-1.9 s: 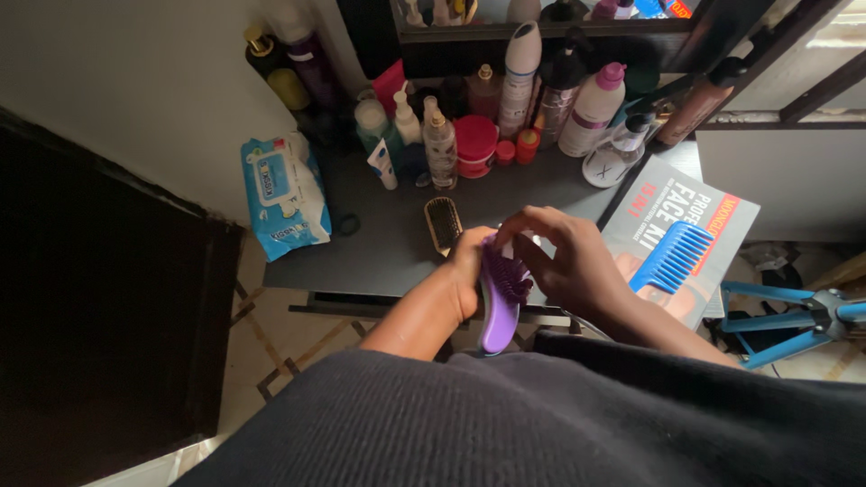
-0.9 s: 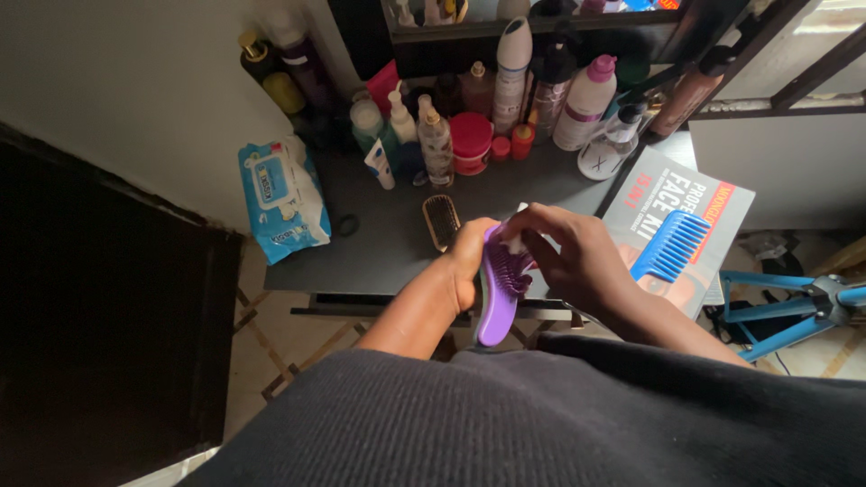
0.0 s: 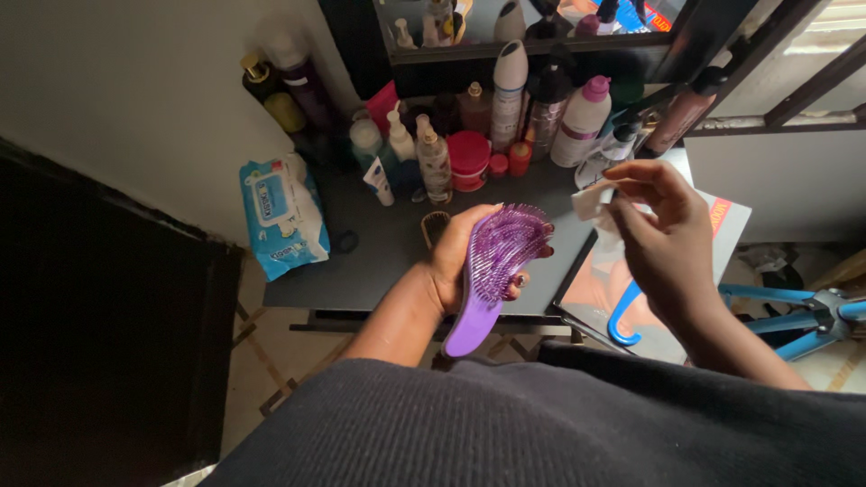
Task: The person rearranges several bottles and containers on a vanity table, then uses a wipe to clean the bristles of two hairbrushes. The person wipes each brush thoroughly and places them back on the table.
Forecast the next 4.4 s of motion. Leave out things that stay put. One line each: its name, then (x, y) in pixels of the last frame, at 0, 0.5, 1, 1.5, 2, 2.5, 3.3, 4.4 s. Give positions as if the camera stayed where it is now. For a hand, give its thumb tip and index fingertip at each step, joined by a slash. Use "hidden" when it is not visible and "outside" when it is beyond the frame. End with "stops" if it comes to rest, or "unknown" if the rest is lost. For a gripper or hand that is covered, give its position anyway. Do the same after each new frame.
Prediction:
purple hairbrush: (492, 271) (508, 262) (512, 253) (524, 240) (522, 238) (517, 267) (523, 278) (498, 244)
white wet wipe: (595, 207) (545, 206) (547, 238) (552, 241) (553, 243) (550, 261) (547, 241) (605, 210)
left hand: (499, 202)/(547, 225) (507, 166)/(558, 209) (512, 170)/(540, 191) (530, 186)/(529, 154) (528, 182)/(532, 160) (507, 195)/(522, 202) (511, 202)/(552, 225) (460, 172)/(525, 181)
right hand: (612, 199)/(610, 180) (551, 201)/(566, 188) (556, 203)/(569, 190) (562, 194)/(578, 190) (561, 198)/(580, 200) (539, 227)/(559, 220) (548, 212)/(561, 201) (640, 184)/(640, 170)

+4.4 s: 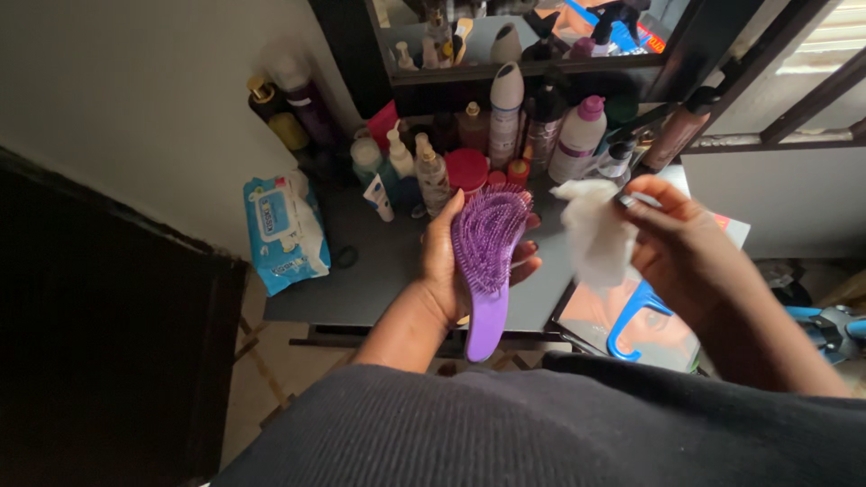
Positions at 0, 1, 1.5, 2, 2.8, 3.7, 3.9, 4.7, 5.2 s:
purple hairbrush: (487, 264) (503, 286) (462, 267) (405, 266) (405, 254) (405, 254) (405, 254) (405, 254) hidden
white wet wipe: (595, 230) (528, 231) (512, 302) (716, 308) hidden hidden (640, 366) (528, 329) (507, 315)
grey face kit box: (643, 304) (643, 304) (643, 304) (643, 304) (685, 262) (520, 289) (482, 292) (430, 300) (389, 290)
blue wide-tooth comb: (635, 311) (635, 311) (635, 311) (635, 311) (635, 311) (511, 302) (471, 300) (495, 249) (531, 233)
left hand: (455, 194)/(518, 202) (490, 202)/(530, 225) (427, 220)/(462, 227) (374, 234)/(377, 245) (590, 276)/(569, 258) (432, 304)/(442, 292) (404, 304)/(412, 292) (393, 305)/(398, 292) (358, 288)/(351, 266)
right hand: (627, 204)/(627, 191) (533, 246)/(535, 231) (528, 275)/(527, 262) (723, 268)/(697, 271) (667, 357)/(657, 360) (678, 326)/(681, 357) (621, 319)/(622, 348) (503, 290)/(493, 296) (490, 278)/(483, 287)

